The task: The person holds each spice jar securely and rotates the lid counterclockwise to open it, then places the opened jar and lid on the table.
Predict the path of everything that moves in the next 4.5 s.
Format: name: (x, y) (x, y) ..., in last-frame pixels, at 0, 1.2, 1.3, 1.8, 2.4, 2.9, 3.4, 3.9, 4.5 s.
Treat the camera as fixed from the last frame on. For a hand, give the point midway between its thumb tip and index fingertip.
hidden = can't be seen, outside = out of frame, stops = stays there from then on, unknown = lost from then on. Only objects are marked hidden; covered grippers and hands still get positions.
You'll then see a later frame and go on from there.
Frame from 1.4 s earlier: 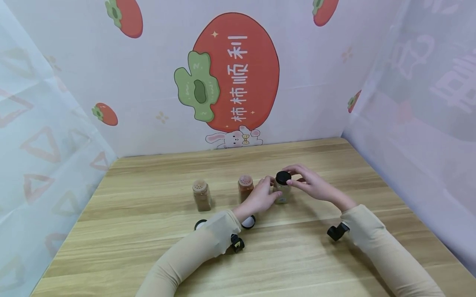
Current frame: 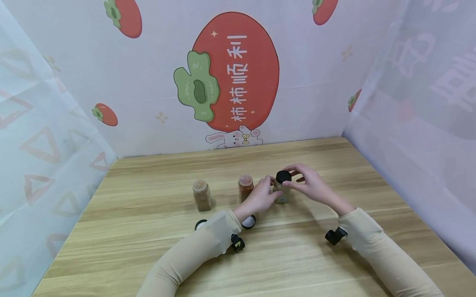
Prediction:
black spice jar lid with white liner: (283, 177) (289, 171) (289, 171) (292, 170) (295, 172) (297, 173) (298, 174) (299, 176) (299, 181)
right hand: (284, 177) (290, 172) (290, 172) (293, 171) (296, 172) (299, 174) (301, 174) (300, 176) (302, 183)

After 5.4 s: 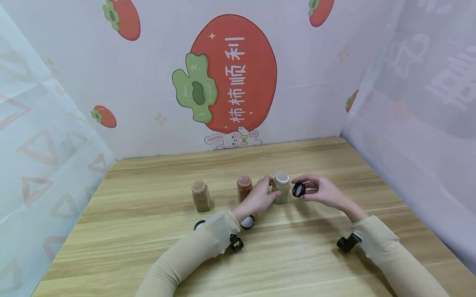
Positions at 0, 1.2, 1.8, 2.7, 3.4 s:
black spice jar lid with white liner: (299, 190) (297, 205) (294, 211) (290, 217) (287, 217)
right hand: (297, 191) (297, 207) (294, 214) (290, 220) (287, 220)

